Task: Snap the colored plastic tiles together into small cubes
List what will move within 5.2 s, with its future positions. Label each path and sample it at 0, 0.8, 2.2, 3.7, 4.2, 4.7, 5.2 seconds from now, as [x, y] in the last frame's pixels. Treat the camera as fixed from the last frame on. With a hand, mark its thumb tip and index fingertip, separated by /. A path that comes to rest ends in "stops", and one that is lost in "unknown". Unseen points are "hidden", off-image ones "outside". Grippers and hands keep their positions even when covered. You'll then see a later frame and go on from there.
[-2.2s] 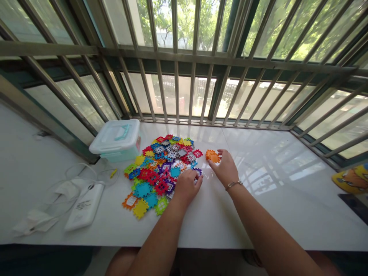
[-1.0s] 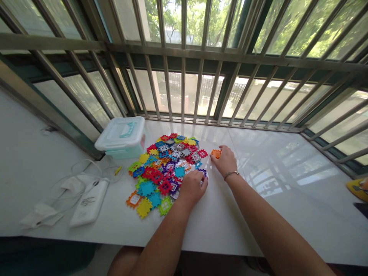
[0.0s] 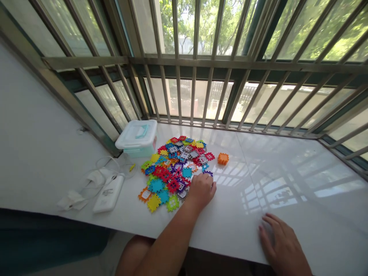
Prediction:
orange frame tile with white insert: [145, 195] [145, 195] hidden [182, 202] [210, 182] [203, 176] [208, 180]
pile of colored plastic tiles: [175, 169] [175, 169] [177, 161] stops
left hand: [213, 183]/[211, 185] [170, 210]/[149, 195] [155, 179]/[147, 171] [183, 191]/[179, 199] [213, 177]/[209, 182] [200, 167]/[200, 169] [202, 169]/[202, 169]
right hand: [259, 229]/[261, 218] [262, 228]/[262, 221] [263, 228]/[262, 220] [262, 227]/[261, 221] [259, 225]/[259, 219] [209, 181]/[211, 175] [211, 180]/[215, 173]

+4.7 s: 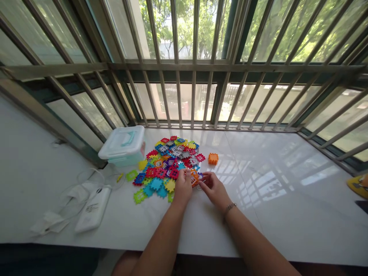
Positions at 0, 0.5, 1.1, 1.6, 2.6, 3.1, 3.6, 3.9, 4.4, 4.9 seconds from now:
orange frame tile with white insert: [194, 179] [198, 182] [207, 174] [206, 176] stops
orange frame tile with white insert: [191, 177] [194, 176] [190, 172] [192, 176] [199, 178] [201, 179] [201, 180] [201, 178] [203, 179] [204, 180]
left hand: [190, 170]/[191, 172] [193, 172]/[192, 172] [191, 174]/[190, 170] [195, 175]/[192, 171] [205, 182]/[201, 173] [206, 185]/[202, 173] [205, 186]/[203, 174] [204, 185]/[203, 174] stops
right hand: [199, 183]/[202, 177] [201, 181]/[205, 175] [210, 174]/[212, 171] [208, 175]/[210, 173] [204, 176]/[208, 179] [204, 176]/[207, 178] [204, 176]/[206, 178] [202, 177]/[205, 177] [201, 181]/[207, 174] [201, 180]/[209, 174]

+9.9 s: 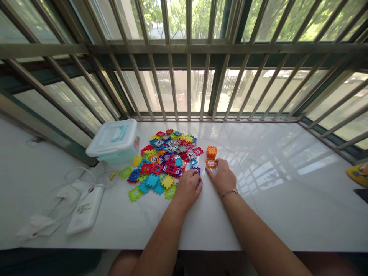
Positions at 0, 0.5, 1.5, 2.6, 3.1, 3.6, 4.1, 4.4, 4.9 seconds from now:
orange tile with white window insert: hidden hidden hidden [185, 168] [185, 168] [182, 169] [187, 171] [194, 177] [194, 173]
left hand: [200, 182]/[201, 181] [200, 182]/[202, 182] [200, 182]/[202, 180] [184, 172]/[185, 169] [188, 174]/[188, 172] [181, 165]/[184, 164] [187, 167]/[186, 163] [195, 174]/[193, 167] [195, 175]/[193, 166]
right hand: [208, 168]/[216, 162] [208, 168]/[215, 162] [209, 167]/[215, 162] [209, 167]/[215, 162] [208, 167]/[215, 162] [208, 167]/[215, 162] [196, 179]/[201, 170] [191, 184]/[193, 173] [194, 179]/[196, 172]

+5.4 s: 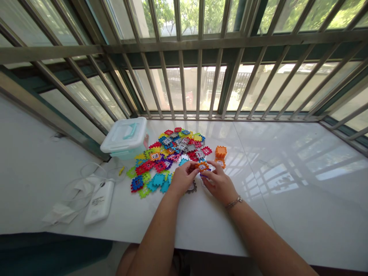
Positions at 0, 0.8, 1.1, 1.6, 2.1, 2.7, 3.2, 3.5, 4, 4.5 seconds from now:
orange tile with white window insert: [202, 166] [200, 165] [196, 164] [182, 163] [181, 162] [193, 166] [199, 168] [204, 171] stops
left hand: [200, 169]/[199, 166] [198, 166]/[196, 167] [195, 162]/[192, 165] [178, 158]/[189, 161] [178, 157]/[181, 163] [196, 163]/[192, 163] [202, 167]/[197, 171] [206, 170]/[202, 174] [205, 168]/[202, 171] [204, 167]/[202, 169]

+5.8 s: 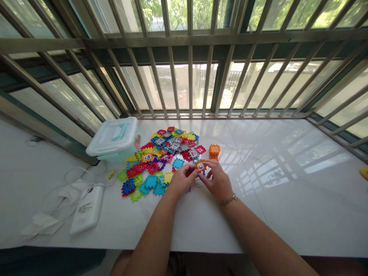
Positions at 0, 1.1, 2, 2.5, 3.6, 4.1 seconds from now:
orange tile with white window insert: [200, 166] [204, 167] [214, 162] stops
right hand: [200, 173]/[204, 164] [202, 172]/[206, 163] [210, 165]/[216, 160] [210, 164]/[216, 160] [212, 165]/[218, 160] [213, 166]/[219, 159]

